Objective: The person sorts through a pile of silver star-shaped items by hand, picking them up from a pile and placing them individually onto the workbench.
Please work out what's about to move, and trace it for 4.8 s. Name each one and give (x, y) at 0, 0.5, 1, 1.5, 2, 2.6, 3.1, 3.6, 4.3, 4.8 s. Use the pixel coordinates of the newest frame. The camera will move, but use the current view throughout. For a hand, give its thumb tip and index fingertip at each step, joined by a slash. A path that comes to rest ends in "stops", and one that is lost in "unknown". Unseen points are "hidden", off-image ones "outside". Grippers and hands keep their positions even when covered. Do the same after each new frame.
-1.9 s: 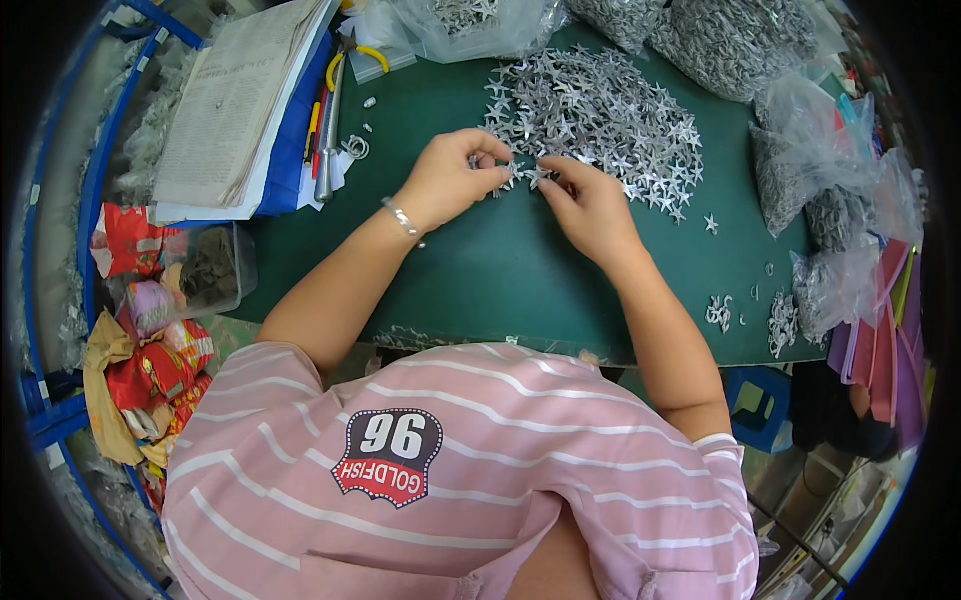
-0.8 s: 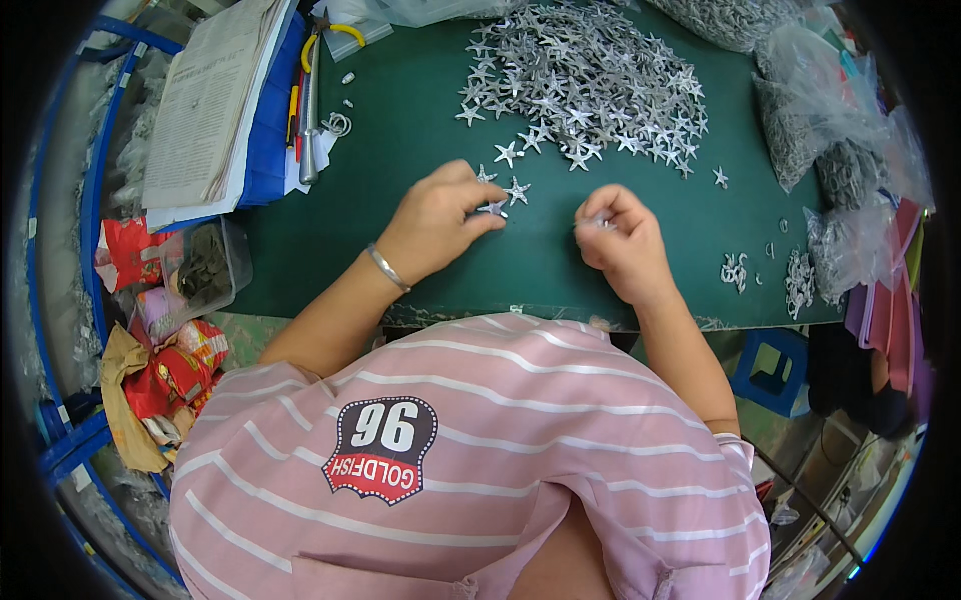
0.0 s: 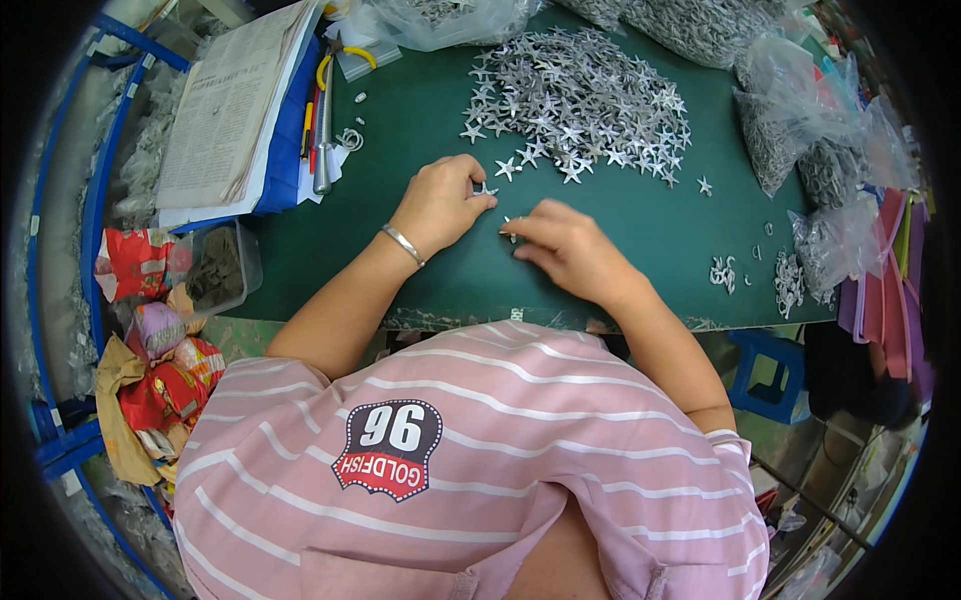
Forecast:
pile of silver stars: (580, 99) (580, 99) (580, 99) (580, 99) (580, 99) (580, 99) (580, 99) (580, 99) (603, 87) (579, 101)
silver star: (508, 168) (508, 168) (440, 189) (436, 184) hidden hidden hidden hidden hidden hidden
silver star: hidden hidden hidden hidden (541, 206) (526, 195) (515, 190) hidden hidden hidden
left hand: (489, 200)/(479, 179) (490, 201)/(493, 166) (419, 135)/(482, 141) (408, 113)/(482, 131) (479, 157)/(476, 139) (520, 203)/(520, 192) (507, 191)/(500, 183) (494, 164)/(529, 175) (568, 99)/(571, 80) (525, 161)/(538, 145)
right hand: (523, 250)/(513, 234) (624, 168)/(607, 166) (573, 154)/(562, 159) (520, 186)/(522, 184) (565, 212)/(564, 203) (570, 182)/(580, 170) (564, 179)/(571, 179) (486, 211)/(485, 195) (537, 179)/(545, 135) (596, 183)/(587, 151)

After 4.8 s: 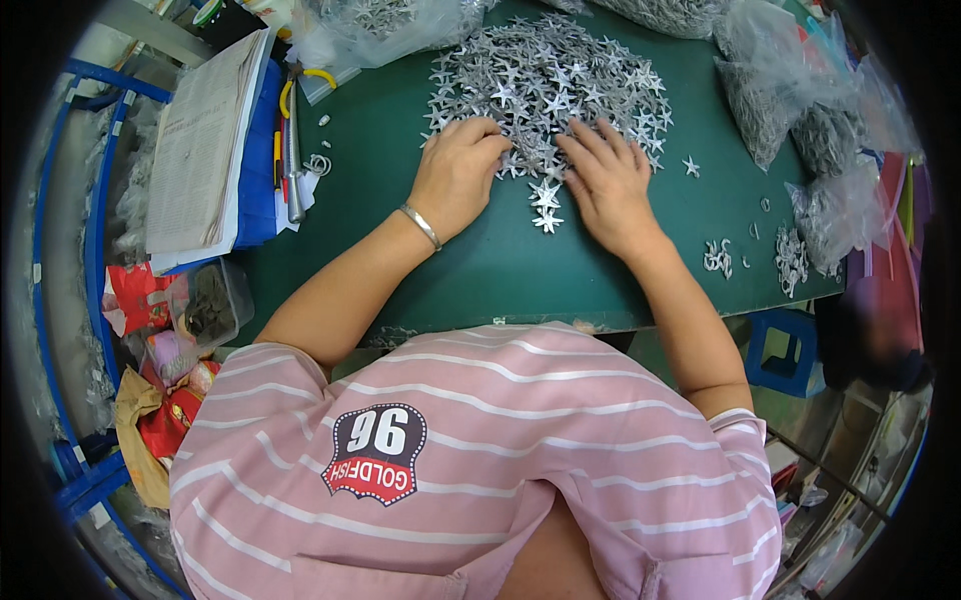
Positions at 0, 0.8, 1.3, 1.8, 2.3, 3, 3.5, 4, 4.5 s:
left hand: (495, 164)/(506, 146) (487, 219)/(499, 202) (490, 237)/(504, 221) (473, 224)/(478, 209) (483, 237)/(478, 222) (483, 215)/(480, 197) (496, 242)/(500, 226) (500, 212)/(503, 190) (480, 176)/(494, 165)
right hand: (572, 177)/(559, 146) (557, 252)/(562, 237) (578, 234)/(576, 230) (619, 203)/(614, 197) (525, 246)/(536, 235) (544, 243)/(546, 234) (544, 226)/(547, 215) (563, 223)/(579, 217) (567, 224)/(573, 210)

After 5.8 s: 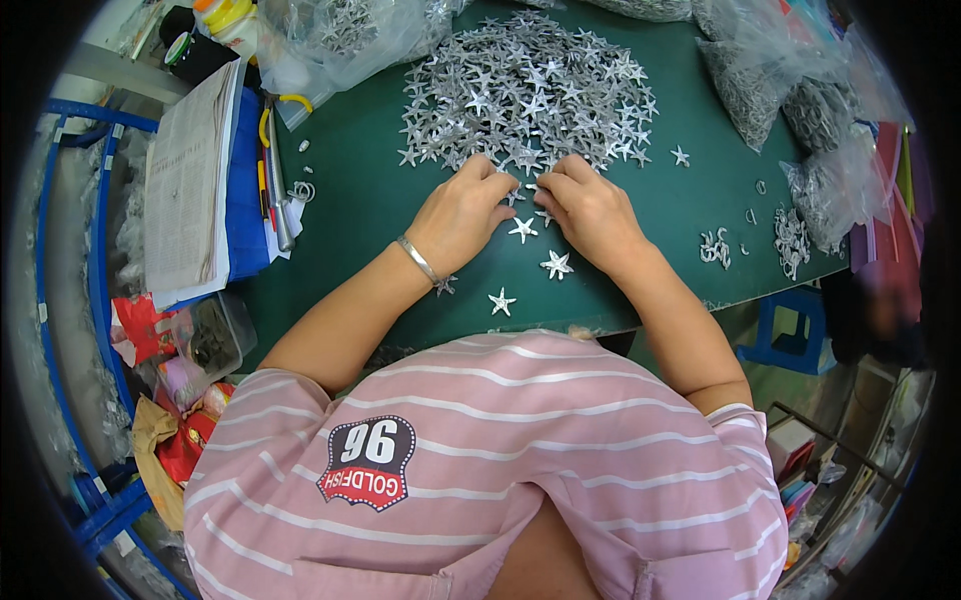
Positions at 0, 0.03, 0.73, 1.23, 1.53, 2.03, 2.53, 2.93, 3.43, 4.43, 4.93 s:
silver star: hidden hidden (498, 193) (498, 193) (503, 195) (512, 210) hidden hidden hidden hidden hidden
silver star: hidden hidden (540, 192) (533, 193) (618, 198) hidden hidden hidden hidden hidden hidden
left hand: (505, 210)/(513, 185) (505, 211)/(513, 186) (493, 236)/(499, 214) (484, 181)/(489, 193) (493, 203)/(493, 188) (500, 197)/(514, 195) (532, 231)/(537, 217) (528, 227)/(526, 225) (572, 241)/(570, 236) (455, 286)/(443, 266) (472, 266)/(471, 255)
right hand: (541, 199)/(545, 188) (541, 200)/(543, 188) (563, 209)/(568, 206) (549, 198)/(552, 191) (624, 191)/(617, 189) (561, 257)/(562, 251) (570, 266)/(576, 253) (581, 277)/(595, 268) (636, 206)/(629, 210) (509, 301)/(512, 283) (544, 214)/(552, 210)

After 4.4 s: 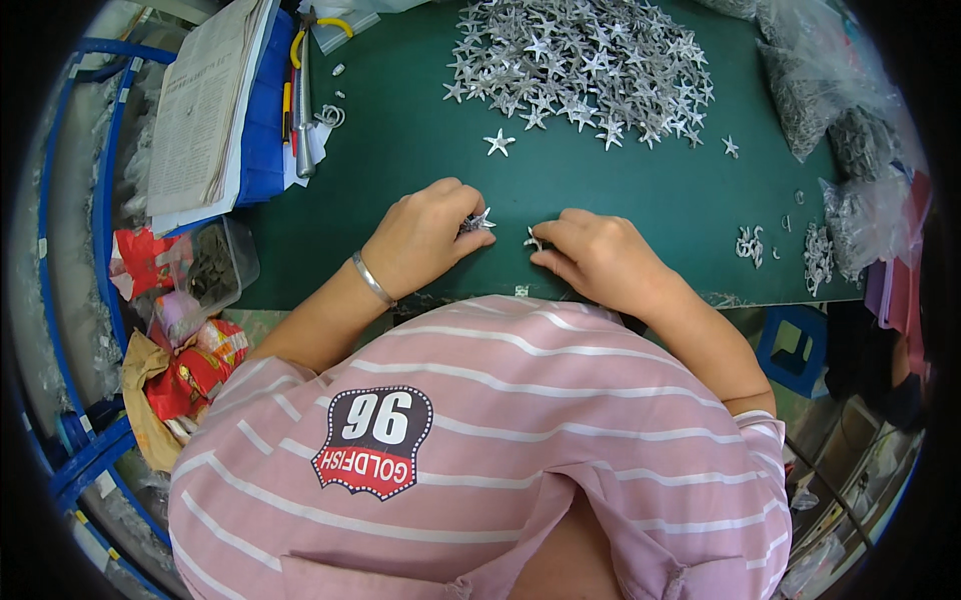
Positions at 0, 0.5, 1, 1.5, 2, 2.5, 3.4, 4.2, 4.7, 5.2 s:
silver star: (499, 142) (499, 142) (499, 142) (503, 143) (467, 150) hidden hidden hidden hidden hidden
left hand: (485, 236)/(476, 213) (508, 216)/(509, 205) (525, 206)/(527, 198) (498, 141)/(492, 138) (455, 121)/(467, 134) (533, 134)/(531, 118) (530, 172)/(530, 163) outside (480, 113)/(482, 73) (525, 137)/(526, 122)
right hand: (541, 259)/(547, 241) (589, 175)/(597, 174) (642, 129)/(631, 136) (559, 149)/(555, 147) (558, 112)/(556, 99) (574, 169)/(575, 158) (590, 121)/(593, 132) (606, 175)/(606, 166) (510, 131)/(497, 89) (617, 191)/(617, 175)

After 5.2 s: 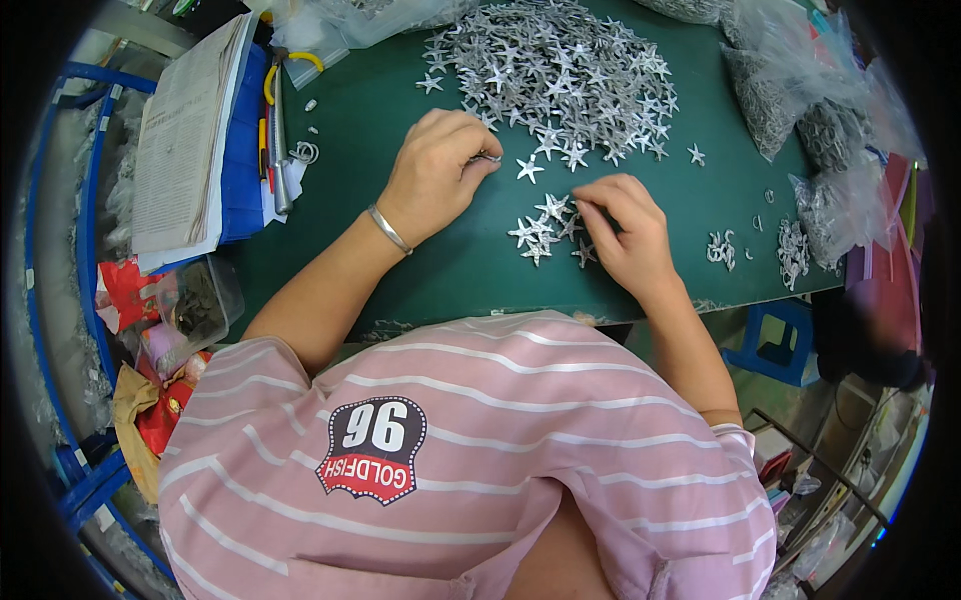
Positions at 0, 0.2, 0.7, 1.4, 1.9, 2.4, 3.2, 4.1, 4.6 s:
left hand: (491, 164)/(491, 150) (496, 196)/(501, 180) (493, 192)/(498, 181) (491, 192)/(476, 191) (511, 180)/(504, 182) (520, 220)/(514, 202) (505, 211)/(499, 203) (454, 203)/(446, 195) (506, 222)/(496, 220)
right hand: (583, 210)/(582, 195) (534, 162)/(539, 159) (533, 169)/(538, 163) (562, 215)/(567, 210) (553, 214)/(558, 215) (582, 191)/(581, 187) (559, 215)/(566, 206) (573, 221)/(579, 203) (575, 204)/(580, 190)

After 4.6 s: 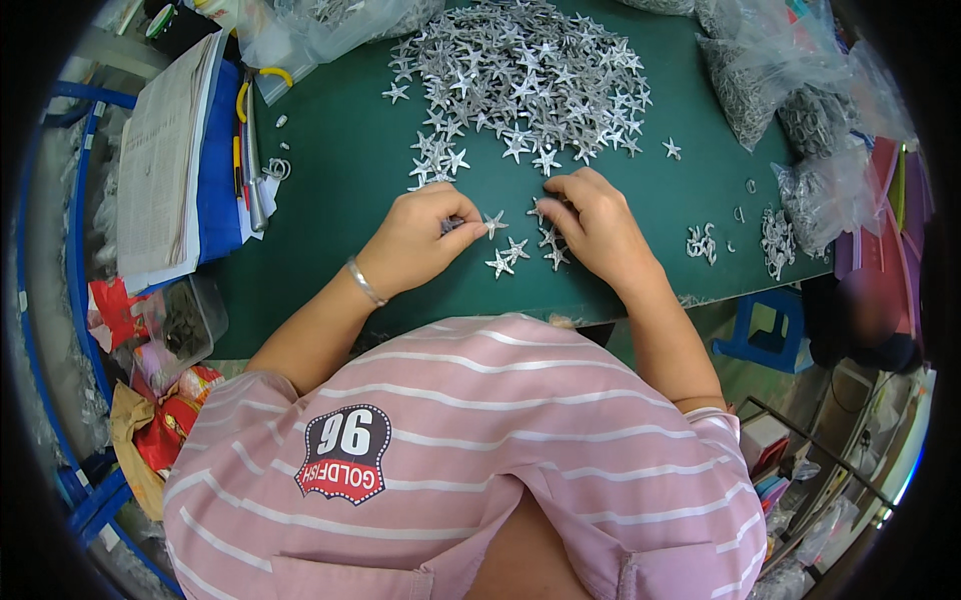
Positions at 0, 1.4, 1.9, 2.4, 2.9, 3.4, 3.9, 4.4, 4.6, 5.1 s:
silver star: (500, 262) (500, 256) (491, 240) (445, 201) hidden hidden hidden hidden hidden hidden
left hand: (478, 228)/(468, 227) (499, 273)/(496, 249) (486, 229)/(481, 213) (464, 166)/(471, 177) (447, 204)/(441, 191) (439, 228)/(444, 223) (471, 209)/(466, 184) (490, 209)/(488, 197) (483, 220)/(480, 210) (441, 141)/(432, 135)
right hand: (548, 206)/(553, 190) (550, 222)/(560, 217) (575, 188)/(586, 191) (559, 261)/(555, 242) (527, 190)/(527, 182) (544, 163)/(544, 163) (492, 202)/(498, 190) (539, 200)/(536, 189) (515, 214)/(511, 206) (483, 154)/(490, 143)

